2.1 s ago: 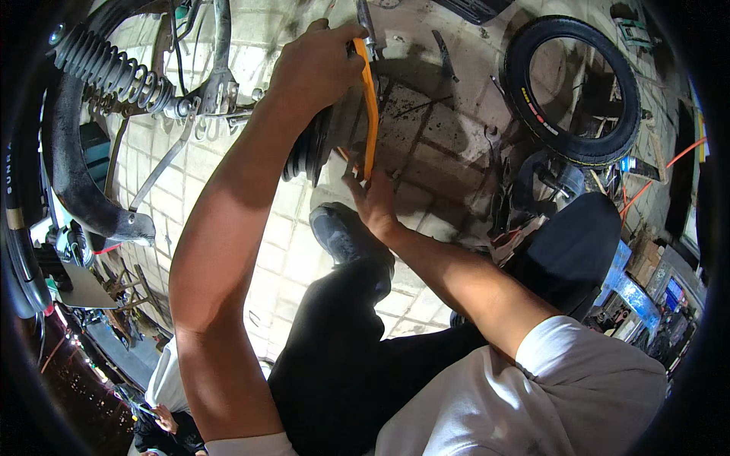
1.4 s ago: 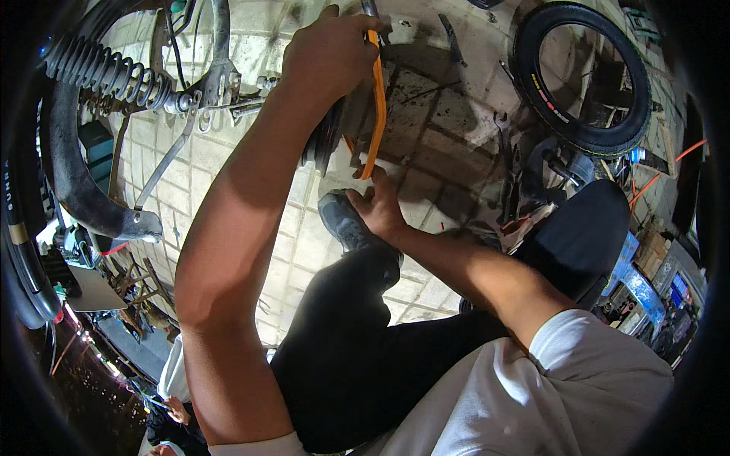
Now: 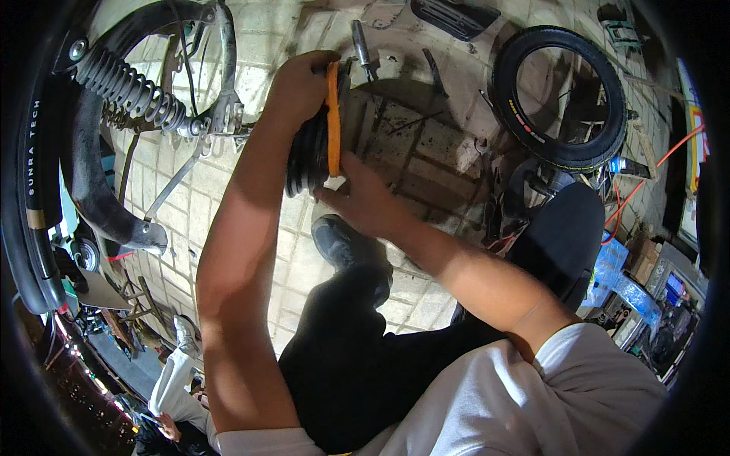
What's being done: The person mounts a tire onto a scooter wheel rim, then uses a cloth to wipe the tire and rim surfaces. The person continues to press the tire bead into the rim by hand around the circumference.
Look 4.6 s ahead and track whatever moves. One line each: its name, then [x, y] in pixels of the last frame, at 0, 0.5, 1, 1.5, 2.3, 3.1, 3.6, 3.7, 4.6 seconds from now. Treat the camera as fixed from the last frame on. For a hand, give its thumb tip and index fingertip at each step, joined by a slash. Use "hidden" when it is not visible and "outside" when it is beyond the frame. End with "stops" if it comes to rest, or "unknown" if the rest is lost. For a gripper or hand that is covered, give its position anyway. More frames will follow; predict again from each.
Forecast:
orange rim strip: [334, 120] [353, 121] [356, 107] [351, 115] [335, 96] [326, 123] [349, 113] [353, 116] [364, 120]
scooter wheel rim with hub motor: [317, 131] [339, 130] [345, 120] [345, 117] [323, 110] [331, 139] [347, 133] stops
left hand: [323, 74]/[334, 56] [326, 101]/[324, 71] [329, 78]/[325, 50] [326, 64]/[327, 49] [278, 52]/[285, 35] [304, 89]/[284, 71] [318, 68]/[309, 51] [320, 66]/[311, 50] [325, 54]/[313, 43]
right hand: [317, 188]/[330, 172] [322, 188]/[343, 173] [343, 166]/[351, 159] [350, 179]/[363, 166] [340, 147]/[362, 148] [324, 172]/[345, 171] [347, 162]/[366, 152] [348, 160]/[369, 153] [359, 180]/[376, 173]

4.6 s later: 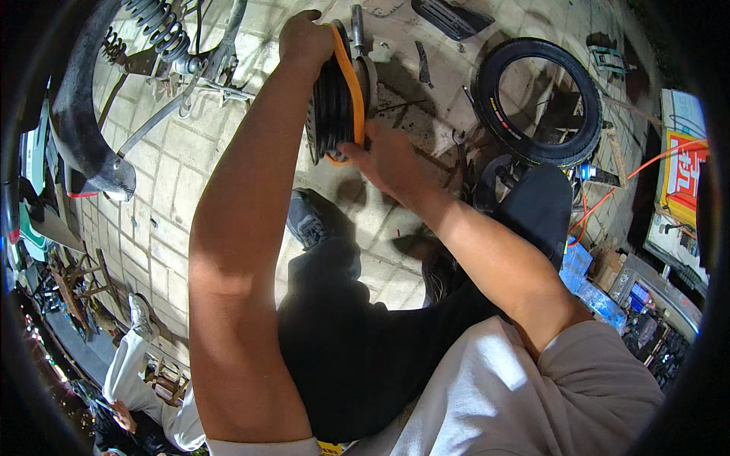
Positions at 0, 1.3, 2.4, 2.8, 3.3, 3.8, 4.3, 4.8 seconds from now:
orange rim strip: [355, 91] [349, 89] [311, 107] [305, 126] [310, 130] [308, 120] [304, 116] [301, 115]
scooter wheel rim with hub motor: [340, 97] [340, 93] [319, 126] [306, 136] [310, 138] [307, 129] stops
left hand: [328, 25]/[317, 15] [327, 27]/[318, 12] [293, 120]/[302, 86] [274, 172]/[273, 144] [274, 181]/[267, 166] [278, 163]/[266, 168] [272, 169]/[264, 173] [268, 161]/[255, 160]
right hand: [343, 148]/[360, 144] [343, 154]/[368, 157] [343, 101]/[344, 73] [333, 134]/[339, 103] [310, 142]/[315, 164] [296, 149]/[309, 168] [284, 170]/[297, 170] [265, 184]/[282, 194]

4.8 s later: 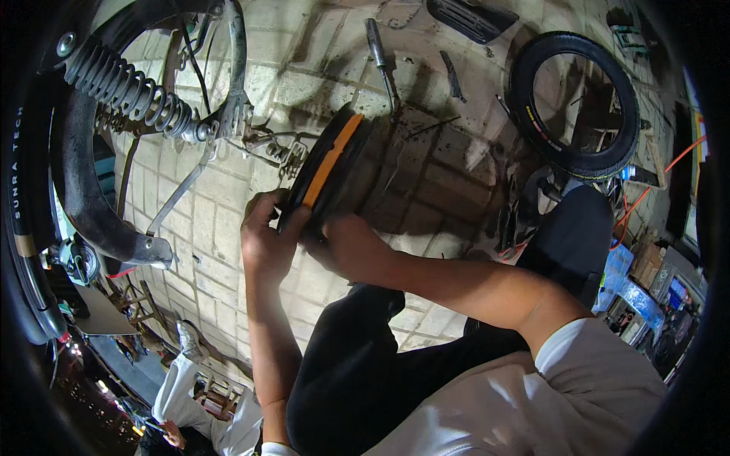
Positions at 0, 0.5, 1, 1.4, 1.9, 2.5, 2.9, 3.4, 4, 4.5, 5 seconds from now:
orange rim strip: [331, 160] [326, 154] [329, 149] [329, 148] [337, 199] [317, 174] [311, 134] [307, 128] [312, 133] [319, 135] [278, 148]
scooter wheel rim with hub motor: [340, 169] [336, 173] [337, 175] [335, 175] [328, 203] [334, 182] [326, 164] [321, 164] [327, 162] [331, 162] [334, 173]
black tire: [573, 105] [573, 105] [573, 105] [573, 105] [573, 105] [573, 105] [574, 104] [549, 73] [513, 173] [538, 203] [446, 219]
left hand: [303, 211]/[289, 212] [301, 196]/[288, 215] [305, 183]/[287, 214] [301, 188]/[285, 214] [294, 234]/[271, 237] [309, 223]/[281, 196] [310, 173]/[284, 160] [304, 158]/[284, 144] [324, 174]/[288, 130] [328, 159]/[297, 117] [301, 173]/[283, 139]
right hand: [303, 238]/[321, 243] [299, 243]/[319, 247] [299, 249]/[316, 251] [296, 252]/[312, 252] [272, 281]/[282, 285] [446, 178]/[448, 163] [613, 138]/[609, 141] [549, 86]/[570, 87] [553, 184]/[557, 165] [566, 232]/[576, 211] [490, 226]/[491, 203]

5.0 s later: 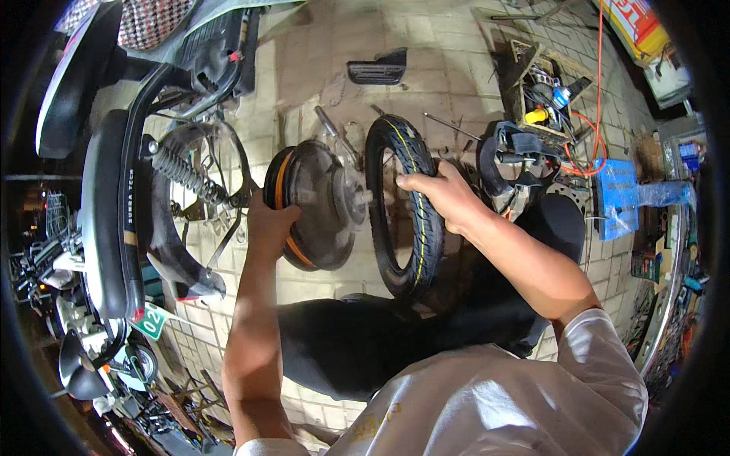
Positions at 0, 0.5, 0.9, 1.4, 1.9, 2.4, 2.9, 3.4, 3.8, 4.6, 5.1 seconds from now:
orange rim strip: [279, 199] [306, 180] [307, 174] [307, 174] [310, 179] [322, 178] [334, 171] [341, 150] [341, 131] [320, 132] [333, 134]
scooter wheel rim with hub motor: [317, 205] [321, 198] [322, 196] [318, 192] [321, 190] [326, 187] [331, 195] [330, 191] [333, 174] [323, 160] [328, 172]
black tire: [404, 207] [364, 193] [357, 199] [356, 197] [355, 196] [362, 193] [359, 192] [375, 181] [376, 167] [359, 148] [367, 159]
left hand: [296, 209]/[282, 196] [321, 196]/[298, 180] [323, 198]/[295, 186] [323, 201]/[295, 185] [330, 210]/[301, 194] [335, 195]/[313, 179] [335, 195]/[323, 181] [346, 164]/[334, 158] [350, 144]/[330, 126] [328, 152]/[313, 138] [344, 147]/[325, 139]
right hand: [401, 181]/[409, 173] [346, 169]/[347, 167] [333, 183]/[348, 171] [334, 184]/[347, 171] [333, 189]/[350, 174] [338, 185]/[354, 172] [331, 195]/[353, 178] [348, 166]/[370, 155] [355, 149]/[388, 142] [342, 148]/[364, 128] [355, 148]/[371, 119]

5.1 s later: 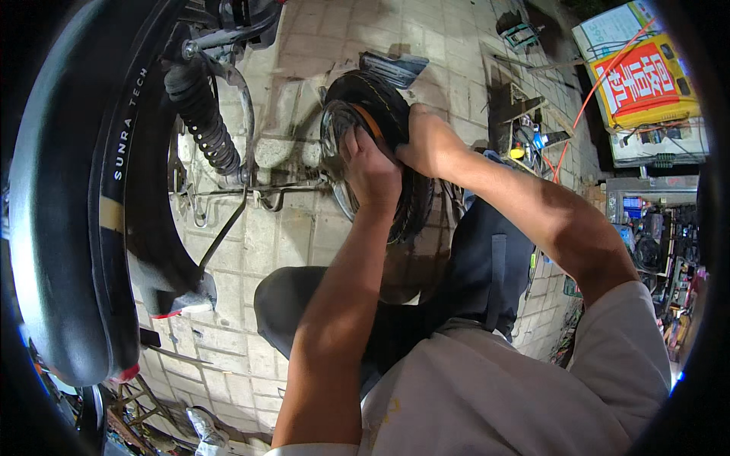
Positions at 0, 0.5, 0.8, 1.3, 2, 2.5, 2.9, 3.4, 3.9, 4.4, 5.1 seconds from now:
orange rim strip: [371, 123] [352, 126] hidden hidden hidden hidden hidden hidden hidden hidden hidden
scooter wheel rim with hub motor: [356, 163] [349, 157] [354, 166] [327, 169] [306, 178] [307, 179] [312, 178] [317, 176] [323, 176] [334, 177] [319, 177]
black tire: [382, 157] [366, 163] [339, 162] [316, 170] [293, 175] [294, 180] [299, 179] [304, 174] [310, 178] [319, 177] [307, 181]
long metal tire lever: [446, 144] [446, 144] [446, 144] [442, 140] [326, 150] [311, 162] [314, 163] [369, 175] [370, 185] [393, 191] [347, 197]
left hand: [380, 140]/[359, 126] [378, 161]/[340, 142] [323, 187]/[299, 166] [281, 172]/[264, 184] [245, 173]/[223, 190] [245, 179]/[224, 191] [255, 179]/[232, 185] [281, 206]/[262, 191] [290, 206]/[270, 182] [296, 195]/[268, 170] [283, 197]/[259, 182]
right hand: [399, 146]/[419, 122] [344, 217]/[352, 204] [429, 157]/[428, 155] [450, 149]/[450, 142] [330, 146]/[325, 140] [312, 154]/[302, 152] [315, 161]/[310, 158] [410, 174]/[386, 167] [437, 190]/[393, 183] [467, 200]/[428, 188] [371, 210]/[372, 207]

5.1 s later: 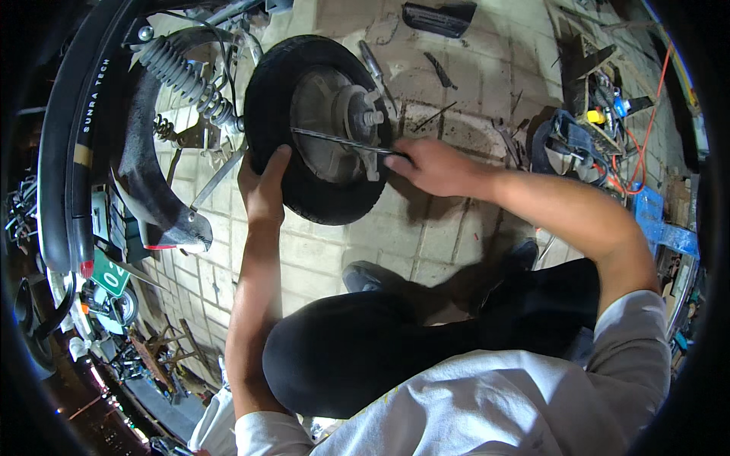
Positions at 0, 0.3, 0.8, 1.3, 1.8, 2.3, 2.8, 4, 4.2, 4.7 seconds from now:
scooter wheel rim with hub motor: [333, 125] [330, 124] [325, 127] [323, 126] [324, 128] [325, 127] [327, 128] [320, 125] [320, 132] [305, 153]
black tire: [318, 130] [317, 129] [313, 134] [310, 134] [312, 137] [313, 137] [313, 135] [315, 131] [313, 135] [300, 148]
long metal tire lever: [365, 147] [339, 173] [317, 199] [348, 198] [348, 197] [357, 191] [382, 188] [487, 171] [513, 220] [500, 233]
dark blue-gray plastic cover: [568, 146] [568, 146] [568, 146] [568, 146] [568, 146] [568, 146] [568, 146] [568, 146] [568, 146] [551, 156]
left hand: [284, 145]/[271, 133] [290, 161]/[273, 152] [279, 174]/[263, 167] [277, 179]/[260, 173] [280, 186]/[259, 173] [282, 185]/[263, 172] [278, 174]/[271, 165] [265, 152]/[243, 138] [264, 181]/[232, 164] [262, 222]/[233, 201]
right hand: [392, 162]/[401, 161] [356, 180]/[363, 184] [345, 204]/[352, 211] [364, 198]/[370, 195] [365, 198]/[365, 189] [366, 191]/[371, 182] [427, 196]/[417, 208] [512, 210]/[519, 215] [527, 229]/[535, 229] [558, 115]/[546, 103]

